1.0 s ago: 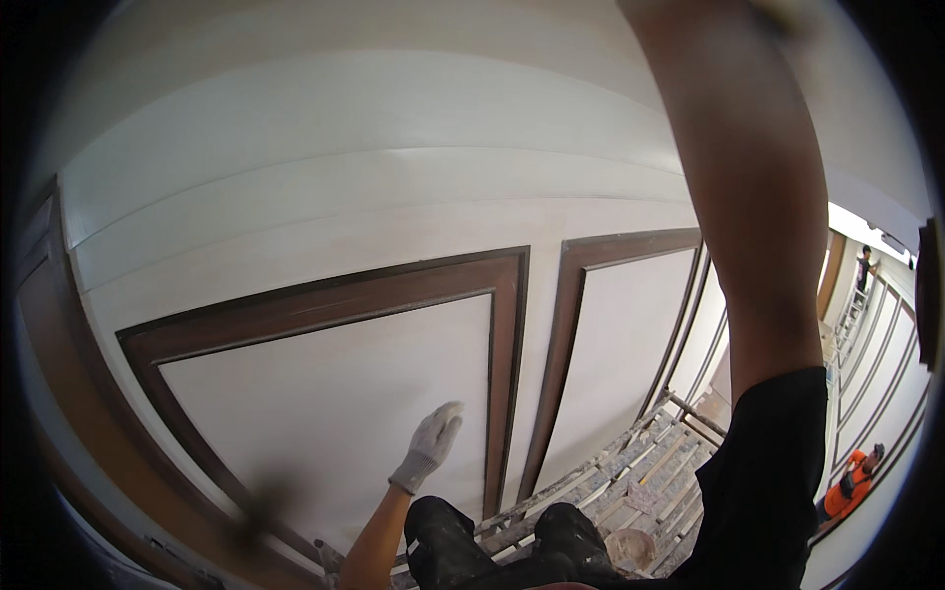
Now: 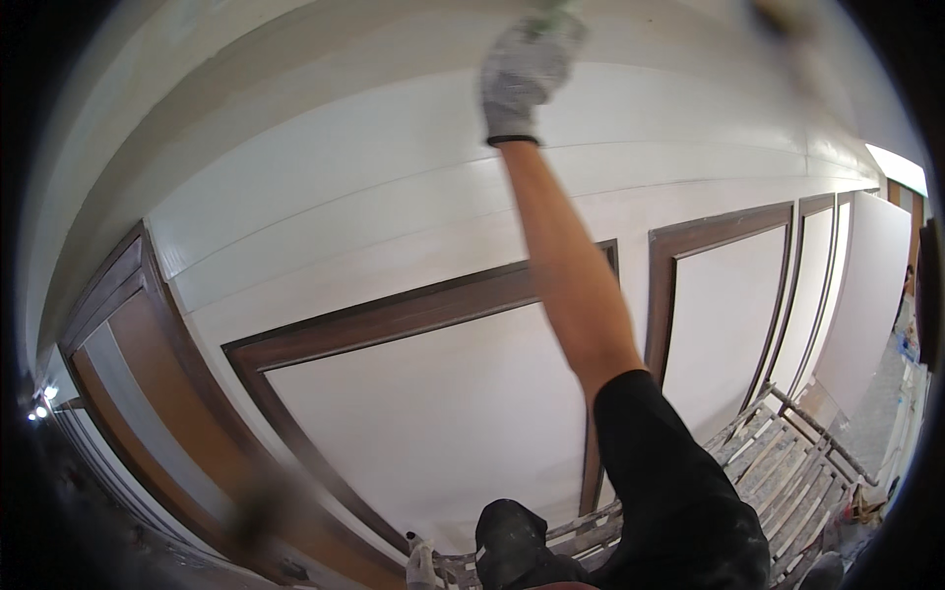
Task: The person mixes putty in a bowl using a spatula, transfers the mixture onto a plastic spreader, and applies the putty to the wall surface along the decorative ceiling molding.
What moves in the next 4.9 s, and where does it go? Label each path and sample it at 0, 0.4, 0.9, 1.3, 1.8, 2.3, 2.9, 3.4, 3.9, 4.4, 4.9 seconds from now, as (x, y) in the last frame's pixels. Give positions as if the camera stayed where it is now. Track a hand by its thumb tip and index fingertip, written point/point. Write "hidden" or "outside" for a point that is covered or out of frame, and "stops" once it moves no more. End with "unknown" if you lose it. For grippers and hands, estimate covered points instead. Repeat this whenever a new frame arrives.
green plastic spreader: (549, 15) (410, 74) (727, 41) (493, 18) (770, 80) (611, 26) (210, 100) (590, 31) (179, 181) (570, 408) (647, 484)
right hand: (524, 21)/(554, 7) (400, 119)/(417, 80) (719, 39)/(724, 40) (470, 42)/(494, 23) (756, 76)/(751, 76) (589, 24)/(599, 19) (202, 165)/(220, 115) (558, 45)/(566, 45) (210, 218)/(212, 181) (587, 424)/(578, 417) (711, 546)/(716, 547)

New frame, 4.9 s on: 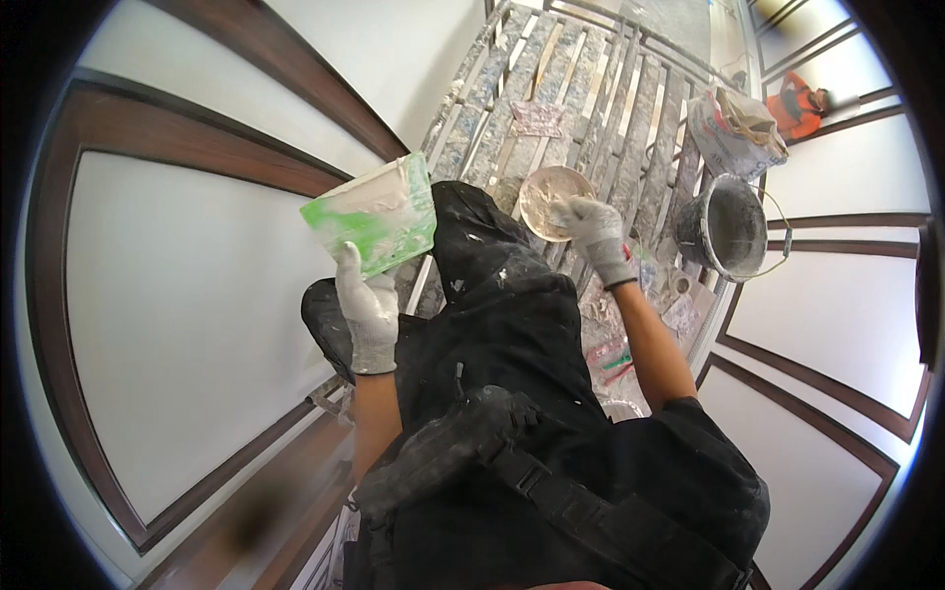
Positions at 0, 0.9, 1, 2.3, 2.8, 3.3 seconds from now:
green plastic spreader: (374, 217) (365, 251) (368, 252) (371, 254) (377, 250) (397, 228)
small putty spatula: (555, 204) (532, 198) (536, 200) (541, 209) (547, 200) (550, 195)
left hand: (337, 249)/(342, 227) (353, 283)/(348, 262) (356, 282)/(352, 262) (361, 280)/(357, 262) (365, 277)/(362, 259) (377, 247)/(377, 231)
right hand: (544, 213)/(552, 207) (535, 184)/(536, 182) (536, 189)/(537, 184) (533, 207)/(544, 203) (556, 187)/(558, 198) (578, 192)/(569, 200)

